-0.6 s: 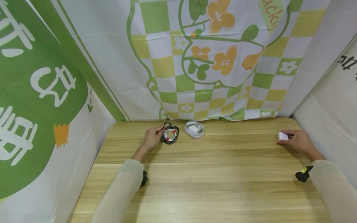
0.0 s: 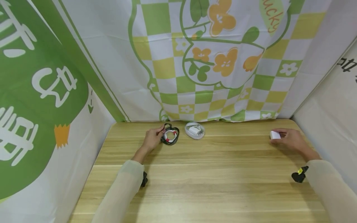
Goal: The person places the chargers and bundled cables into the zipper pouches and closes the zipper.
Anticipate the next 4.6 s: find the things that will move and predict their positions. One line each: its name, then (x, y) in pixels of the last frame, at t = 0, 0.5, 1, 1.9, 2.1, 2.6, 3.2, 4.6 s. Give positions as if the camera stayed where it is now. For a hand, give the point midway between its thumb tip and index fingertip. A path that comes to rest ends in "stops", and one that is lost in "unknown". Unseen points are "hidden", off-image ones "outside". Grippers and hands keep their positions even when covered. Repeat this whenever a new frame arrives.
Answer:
white charger block: (275, 135) (267, 134) (260, 133) (249, 131) (246, 130) (241, 131) (233, 132) (214, 132)
right hand: (263, 135) (256, 135) (249, 133) (239, 131) (236, 131) (231, 131) (224, 132) (205, 133)

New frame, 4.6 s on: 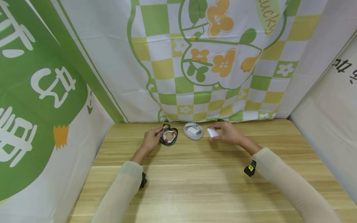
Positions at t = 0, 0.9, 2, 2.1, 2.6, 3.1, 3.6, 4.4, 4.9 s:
white charger block: (213, 133) (198, 132) (182, 132) (181, 132) (177, 132) (174, 132) (172, 132) stops
right hand: (203, 134) (189, 133) (175, 133) (173, 133) (169, 133) (167, 133) stops

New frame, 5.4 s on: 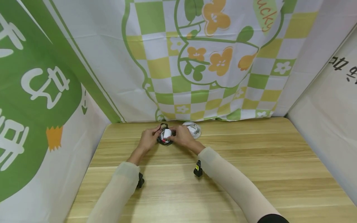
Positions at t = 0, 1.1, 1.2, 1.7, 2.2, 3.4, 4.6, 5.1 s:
left hand: (156, 127) (160, 125) (161, 125) (159, 123) (162, 125) (161, 132) (161, 134) (165, 132)
right hand: (163, 134) (164, 133) (165, 132) (169, 129) (166, 134) (167, 131) (168, 130) (173, 134)

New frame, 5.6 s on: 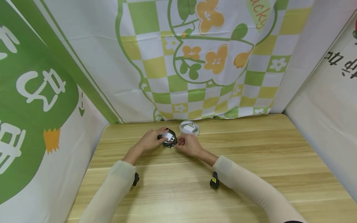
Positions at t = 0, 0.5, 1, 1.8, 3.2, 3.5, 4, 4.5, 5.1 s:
right hand: (171, 143) (169, 146) (168, 146) (166, 147) (170, 145) (173, 144) (177, 139) (177, 140) (175, 146)

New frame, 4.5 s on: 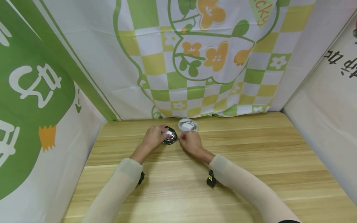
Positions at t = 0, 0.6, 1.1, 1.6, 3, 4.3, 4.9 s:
white charger block: (169, 134) (169, 136) (169, 137) (169, 137) (171, 134) (173, 137) (174, 141)
round black zipper pouch: (170, 135) (169, 136) (169, 136) (169, 136) (172, 136) (173, 138) (174, 141)
left hand: (165, 132) (168, 135) (168, 139) (167, 139) (166, 137) (169, 138) (170, 142)
right hand: (176, 138) (173, 144) (172, 146) (174, 143) (176, 140) (177, 141) (182, 138)

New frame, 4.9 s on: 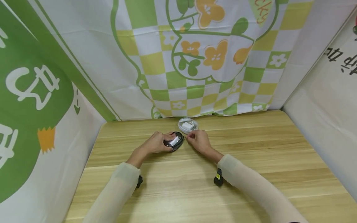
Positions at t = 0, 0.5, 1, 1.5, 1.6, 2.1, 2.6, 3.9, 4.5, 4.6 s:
right hand: (182, 137) (183, 138) (182, 142) (180, 145) (180, 145) (182, 142) (182, 139) (177, 146) (179, 144) (180, 143)

